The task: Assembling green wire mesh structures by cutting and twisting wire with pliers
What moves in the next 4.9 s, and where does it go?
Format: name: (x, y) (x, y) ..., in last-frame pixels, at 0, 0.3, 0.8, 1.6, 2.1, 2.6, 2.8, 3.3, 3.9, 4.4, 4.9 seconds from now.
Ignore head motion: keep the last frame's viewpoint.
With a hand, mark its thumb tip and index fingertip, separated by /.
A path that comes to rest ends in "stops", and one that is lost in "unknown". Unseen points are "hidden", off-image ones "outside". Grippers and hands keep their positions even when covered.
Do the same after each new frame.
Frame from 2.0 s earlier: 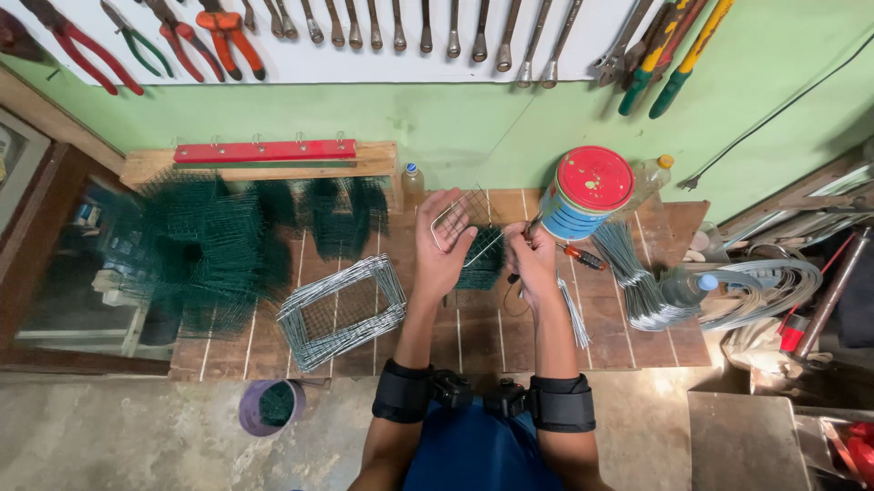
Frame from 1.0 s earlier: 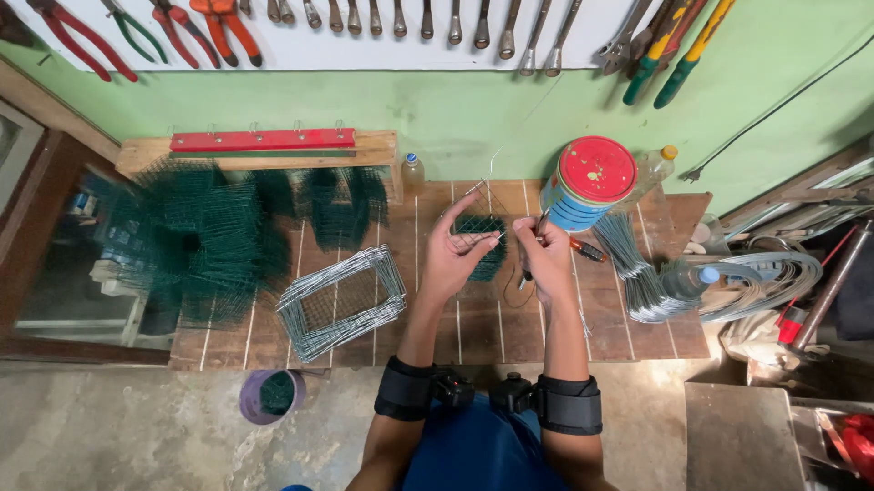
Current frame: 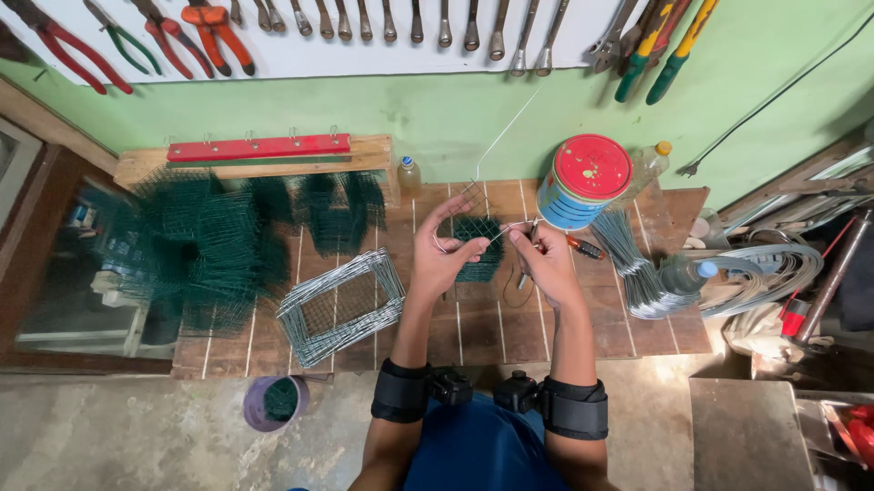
green mesh panel with bent silver wire frame: (470, 218) (469, 218) (467, 218) (473, 227) (474, 232) (475, 235) (474, 236) (477, 233) (474, 228) (481, 229) (467, 225)
red-handled pliers: (534, 239) (533, 238) (533, 240) (541, 252) (546, 256) (544, 246) (543, 245) (544, 251) (547, 251) (547, 251) (513, 256)
left hand: (483, 241)/(461, 197) (482, 245)/(460, 198) (481, 243)/(456, 196) (483, 256)/(463, 196) (483, 261)/(468, 201) (482, 261)/(473, 204) (482, 261)/(474, 206) (488, 267)/(472, 202) (487, 259)/(465, 204) (494, 259)/(473, 204) (478, 250)/(450, 196)
right hand: (516, 234)/(532, 253) (516, 233)/(532, 253) (512, 234)/(503, 232) (518, 251)/(518, 233) (524, 257)/(516, 242) (528, 252)/(518, 245) (531, 254)/(517, 245) (526, 244)/(522, 241) (519, 247)/(518, 240) (526, 244)/(525, 240) (524, 242)/(511, 250)

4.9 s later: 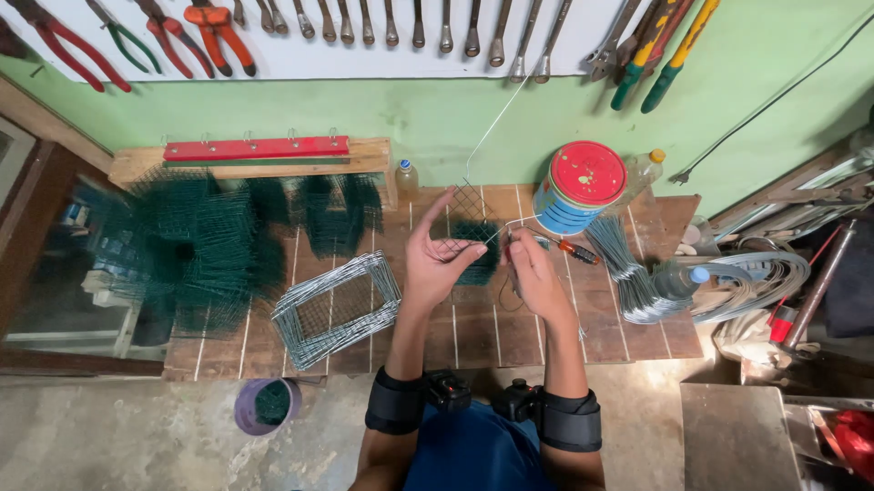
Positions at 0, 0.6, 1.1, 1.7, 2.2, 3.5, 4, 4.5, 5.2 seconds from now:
green mesh panel with bent silver wire frame: (467, 224) (468, 224) (473, 224) (486, 238) (479, 232) (485, 238) (479, 239) (478, 238) (500, 251)
red-handled pliers: (512, 255) (513, 252) (521, 256) (544, 251) (551, 249) (509, 265) (523, 260) (540, 259) (565, 249)
left hand: (478, 249)/(451, 196) (481, 248)/(461, 205) (485, 252)/(465, 204) (493, 273)/(479, 213) (497, 267)/(474, 208) (489, 250)/(493, 235) (492, 261)/(469, 213) (492, 271)/(463, 210) (501, 293)/(491, 217)
right hand: (523, 241)/(510, 249) (512, 239)/(511, 243) (517, 242)/(516, 248) (526, 256)/(535, 253) (532, 256)/(538, 245) (521, 239)/(501, 256) (526, 250)/(521, 259) (532, 260)/(535, 248) (539, 291)/(555, 255)

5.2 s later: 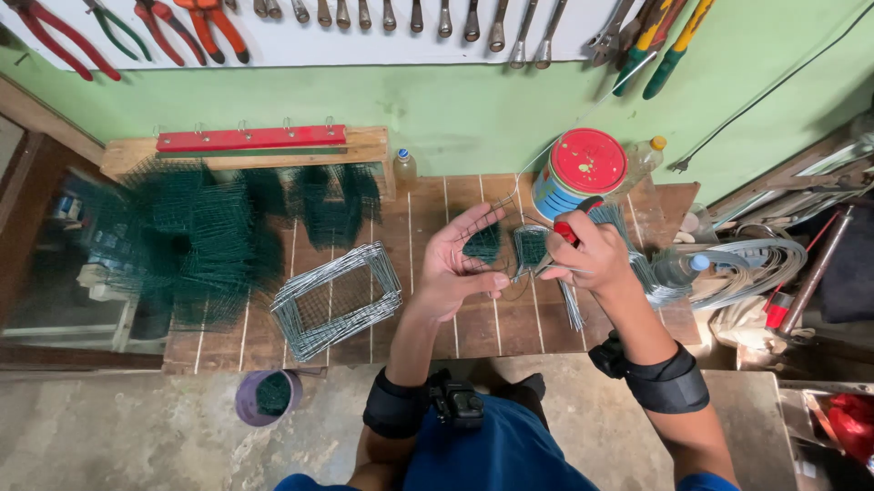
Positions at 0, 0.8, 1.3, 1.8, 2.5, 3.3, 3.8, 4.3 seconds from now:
green mesh panel with bent silver wire frame: (497, 239) (486, 232) (483, 225) (487, 225) (492, 231) (504, 237) (508, 241) (510, 245)
red-handled pliers: (561, 236) (550, 236) (543, 254) (534, 253) (538, 263) (541, 274) stops
left hand: (498, 281)/(487, 205) (492, 273)/(477, 201) (495, 261)/(470, 197) (496, 264)/(472, 199) (500, 269)/(481, 202) (510, 277)/(499, 207) (511, 280)/(504, 211) (514, 281)/(513, 214)
right hand: (536, 278)/(552, 243) (522, 257)/(538, 229) (541, 245)/(537, 236) (550, 253)/(536, 243) (548, 259)/(535, 274) (556, 276)/(530, 279) (555, 275)/(535, 289) (560, 276)/(533, 287)

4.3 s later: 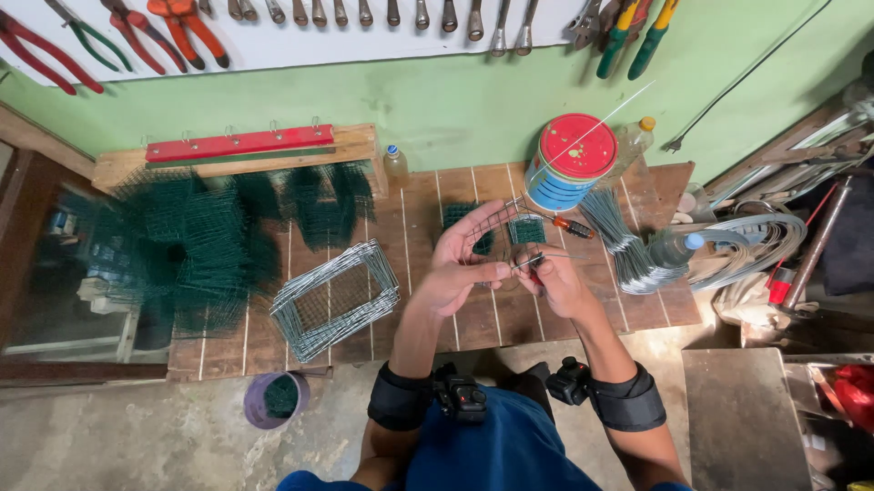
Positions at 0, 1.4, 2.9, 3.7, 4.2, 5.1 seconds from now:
green mesh panel with bent silver wire frame: (497, 233) (498, 232) (537, 228) (551, 222) (558, 202) (555, 204)
red-handled pliers: (531, 266) (545, 249) (593, 221) (612, 214) (601, 209) (605, 206)
left hand: (502, 269)/(498, 202) (503, 267)/(497, 200) (536, 230)/(505, 193) (534, 228)/(530, 215) (548, 225)/(532, 216) (544, 227)/(544, 220)
right hand: (548, 262)/(525, 275) (544, 262)/(536, 246) (576, 219)/(571, 218) (595, 200)/(591, 207) (582, 200)/(580, 190) (589, 193)/(586, 190)

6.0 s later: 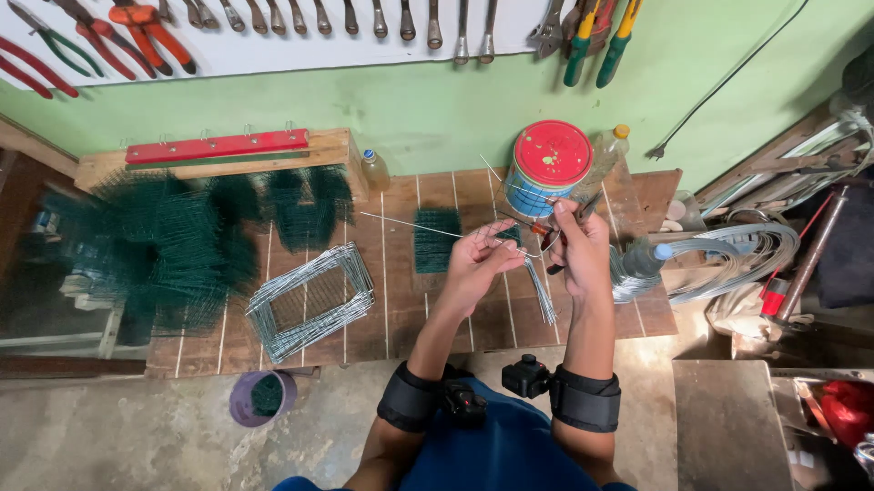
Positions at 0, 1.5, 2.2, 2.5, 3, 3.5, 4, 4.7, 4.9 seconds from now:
green mesh panel with bent silver wire frame: (520, 218) (516, 213) (499, 200) (499, 201) (494, 200) (496, 200) (497, 197) (492, 194) (487, 191)
red-handled pliers: (567, 224) (570, 224) (564, 238) (547, 246) (542, 234) (542, 234) (552, 248) (546, 239) (544, 238)
left hand: (511, 244)/(512, 223) (508, 240)/(507, 218) (499, 232)/(497, 214) (496, 232)/(494, 212) (492, 230)/(491, 211) (495, 232)/(493, 214) (502, 230)/(497, 203) (500, 225)/(493, 203) (496, 223)/(489, 203)
right hand: (561, 208)/(552, 203) (556, 207)/(549, 197) (539, 222)/(549, 192) (526, 244)/(523, 222) (529, 247)/(517, 227) (523, 245)/(517, 230) (523, 234)/(538, 227) (523, 229)/(529, 230) (518, 226)/(522, 226)

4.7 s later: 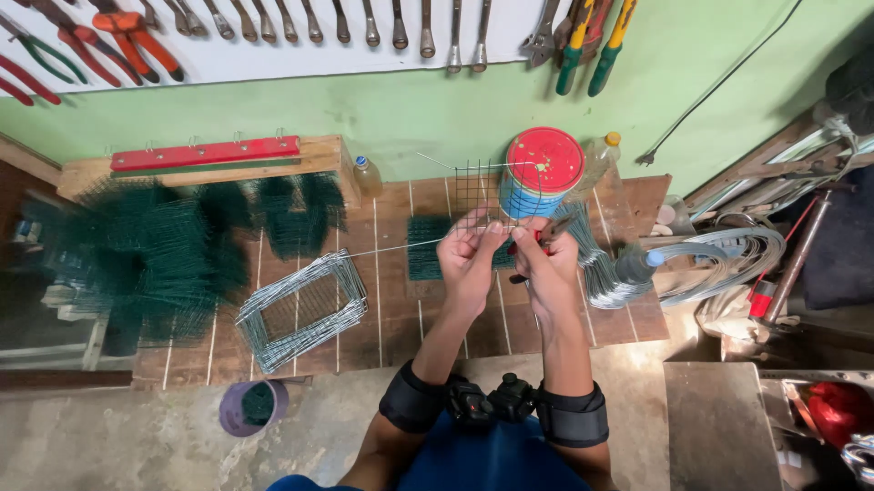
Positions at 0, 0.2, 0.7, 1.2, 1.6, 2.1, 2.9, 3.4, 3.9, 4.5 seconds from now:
green mesh panel with bent silver wire frame: (488, 195) (483, 191) (467, 190) (444, 186) (430, 186) (426, 193) (468, 192) (467, 205) (462, 221) (453, 210)
red-handled pliers: (542, 240) (540, 239) (525, 233) (501, 236) (463, 234) (454, 245) (505, 236) (517, 229) (508, 235) (481, 265)
left hand: (496, 225)/(489, 203) (492, 224)/(484, 203) (476, 224)/(469, 203) (458, 220)/(442, 198) (444, 225)/(428, 204) (439, 231)/(426, 214) (476, 233)/(464, 212) (471, 241)/(458, 221) (463, 255)/(453, 237) (464, 248)/(451, 228)
right hand: (519, 230)/(525, 231) (514, 227)/(518, 227) (499, 224)/(502, 229) (483, 227)/(481, 220) (460, 231)/(459, 233) (452, 238)/(448, 231) (496, 235)/(501, 229) (488, 242)/(507, 238) (475, 259)/(496, 242) (484, 258)/(475, 271)

